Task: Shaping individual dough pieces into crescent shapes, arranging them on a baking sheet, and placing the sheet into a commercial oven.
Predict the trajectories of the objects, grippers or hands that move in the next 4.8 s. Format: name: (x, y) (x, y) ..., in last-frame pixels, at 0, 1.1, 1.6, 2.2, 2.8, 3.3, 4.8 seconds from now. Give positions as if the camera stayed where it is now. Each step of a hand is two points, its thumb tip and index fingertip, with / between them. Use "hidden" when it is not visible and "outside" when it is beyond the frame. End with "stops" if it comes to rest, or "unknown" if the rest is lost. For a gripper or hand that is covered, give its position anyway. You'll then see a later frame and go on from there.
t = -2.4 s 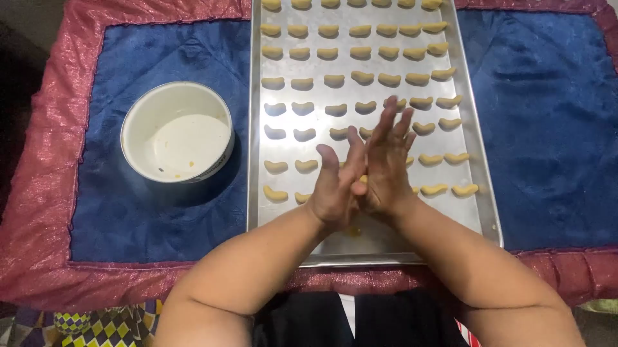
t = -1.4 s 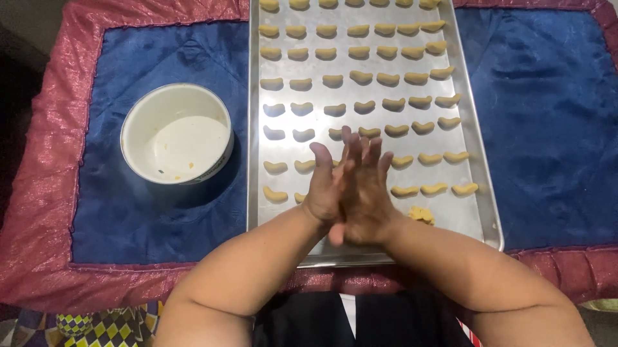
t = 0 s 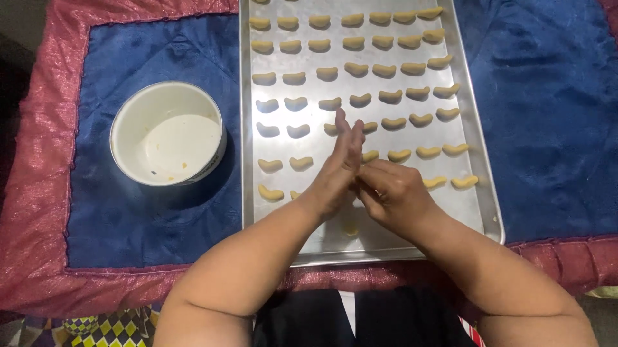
yellow crescent dough piece: hidden (379, 216) (379, 213) (390, 213) (380, 219) (373, 234) hidden
left hand: (353, 136)/(342, 108) (344, 127)/(339, 114) (360, 132)/(356, 124) (379, 209)/(384, 201) (377, 221)/(378, 214) (372, 158)/(373, 142) (301, 110)/(371, 121)
right hand: (355, 178)/(348, 179) (394, 214)/(392, 204) (377, 218)/(382, 205) (390, 220)/(393, 192) (382, 218)/(383, 214) (378, 234)/(376, 228) (307, 254)/(298, 165)

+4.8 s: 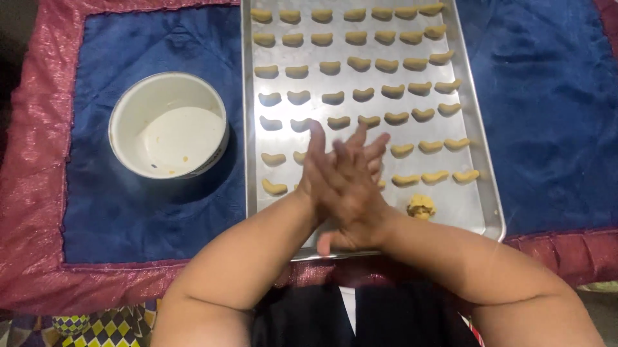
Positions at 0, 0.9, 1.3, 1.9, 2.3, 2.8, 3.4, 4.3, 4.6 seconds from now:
left hand: (305, 110)/(375, 120) (320, 135)/(381, 143) (326, 185)/(382, 106) (288, 126)/(362, 114) (297, 133)/(370, 108) (319, 135)/(382, 125) (300, 132)/(363, 125) (307, 131)/(375, 125) (297, 133)/(370, 117)
right hand: (313, 254)/(303, 165) (341, 176)/(382, 97) (337, 195)/(373, 110) (322, 181)/(349, 128) (334, 184)/(364, 122) (342, 191)/(371, 111) (326, 231)/(352, 147) (356, 181)/(386, 101) (330, 189)/(354, 130)

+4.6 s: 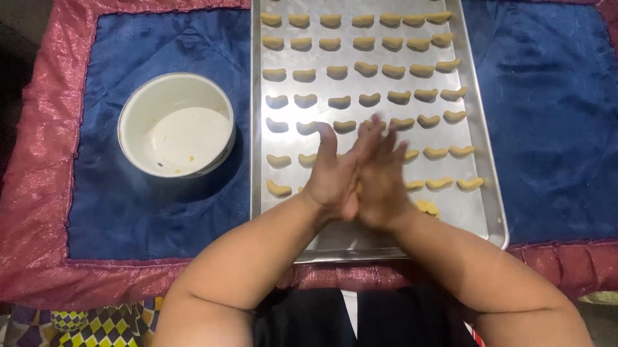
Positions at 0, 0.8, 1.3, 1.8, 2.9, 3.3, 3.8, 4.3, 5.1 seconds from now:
left hand: (307, 128)/(381, 116) (315, 123)/(386, 116) (327, 145)/(386, 122) (322, 133)/(389, 121) (303, 126)/(349, 115) (371, 133)/(349, 105) (356, 129)/(338, 98) (368, 123)/(367, 119) (373, 129)/(374, 121)
right hand: (336, 187)/(364, 128) (336, 228)/(364, 128) (366, 182)/(409, 97) (336, 249)/(361, 149) (353, 177)/(352, 160) (360, 171)/(356, 175) (361, 176)/(355, 166) (352, 187)/(350, 183) (360, 173)/(354, 172)

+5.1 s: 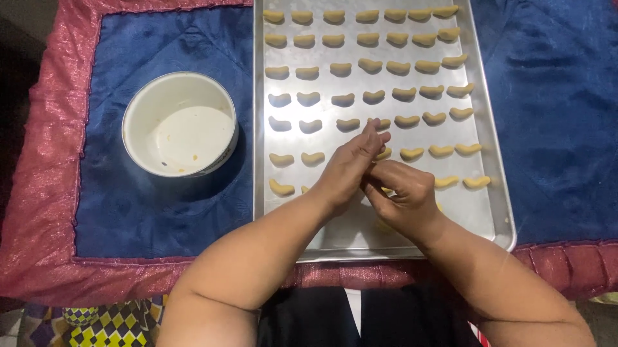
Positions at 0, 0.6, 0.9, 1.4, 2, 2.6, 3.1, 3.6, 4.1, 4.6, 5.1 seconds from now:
left hand: (377, 131)/(380, 122) (357, 122)/(376, 118) (342, 113)/(374, 113) (352, 124)/(350, 100) (359, 125)/(379, 110) (332, 124)/(393, 146) (321, 124)/(372, 127) (313, 130)/(397, 107) (330, 201)/(390, 114) (323, 133)/(382, 131) (318, 135)/(385, 119)
right hand: (365, 175)/(359, 174) (359, 176)/(355, 173) (363, 175)/(362, 162) (361, 181)/(354, 178) (359, 179)/(357, 174) (351, 167)/(370, 102) (316, 262)/(326, 166) (352, 175)/(384, 111) (339, 216)/(376, 124) (322, 254)/(352, 150) (331, 234)/(352, 135)

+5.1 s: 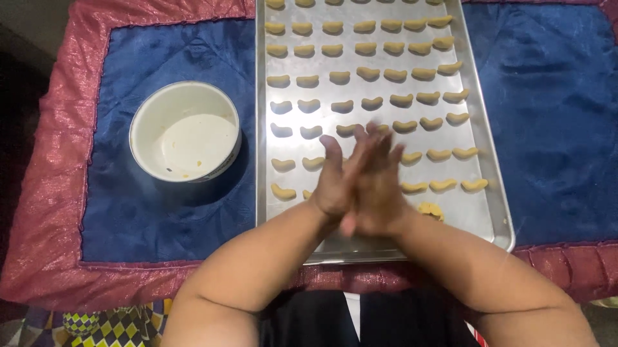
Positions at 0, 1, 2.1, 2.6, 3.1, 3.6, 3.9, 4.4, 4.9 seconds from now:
yellow crescent dough piece: hidden hidden (356, 175) (362, 176) hidden hidden hidden (349, 226) (350, 225)
left hand: (318, 141)/(383, 125) (324, 142)/(369, 116) (315, 137)/(347, 109) (353, 137)/(359, 110) (350, 129)/(355, 107) (350, 122)/(364, 112) (366, 129)/(368, 119) (345, 111)/(341, 104) (336, 113)/(337, 97)
right hand: (334, 238)/(352, 141) (339, 260)/(363, 152) (360, 179)/(358, 167) (363, 174)/(360, 167) (354, 178)/(349, 179) (355, 183)/(350, 181) (357, 180)/(357, 183) (358, 226)/(354, 224) (359, 227)/(357, 217)

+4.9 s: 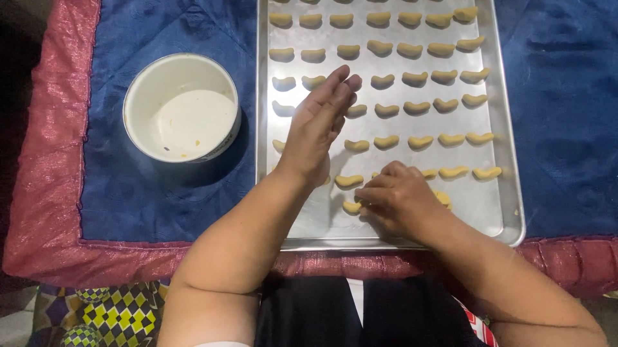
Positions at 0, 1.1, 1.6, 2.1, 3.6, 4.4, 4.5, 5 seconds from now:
yellow crescent dough piece: (351, 206) (344, 213) stops
small scrap of yellow dough: hidden hidden hidden hidden hidden (454, 209) (455, 208) (419, 205)
left hand: (343, 88)/(344, 67) (359, 104)/(355, 86) (358, 111)/(354, 91) (361, 112)/(356, 93) (361, 115)/(356, 94) (364, 120)/(359, 97) stops
right hand: (361, 208)/(359, 198) (384, 221)/(386, 218) (402, 214)/(401, 200) (347, 216)/(348, 214) (445, 206)/(445, 198) (456, 213)/(453, 203) (458, 213)/(454, 201) (423, 218)/(417, 199)

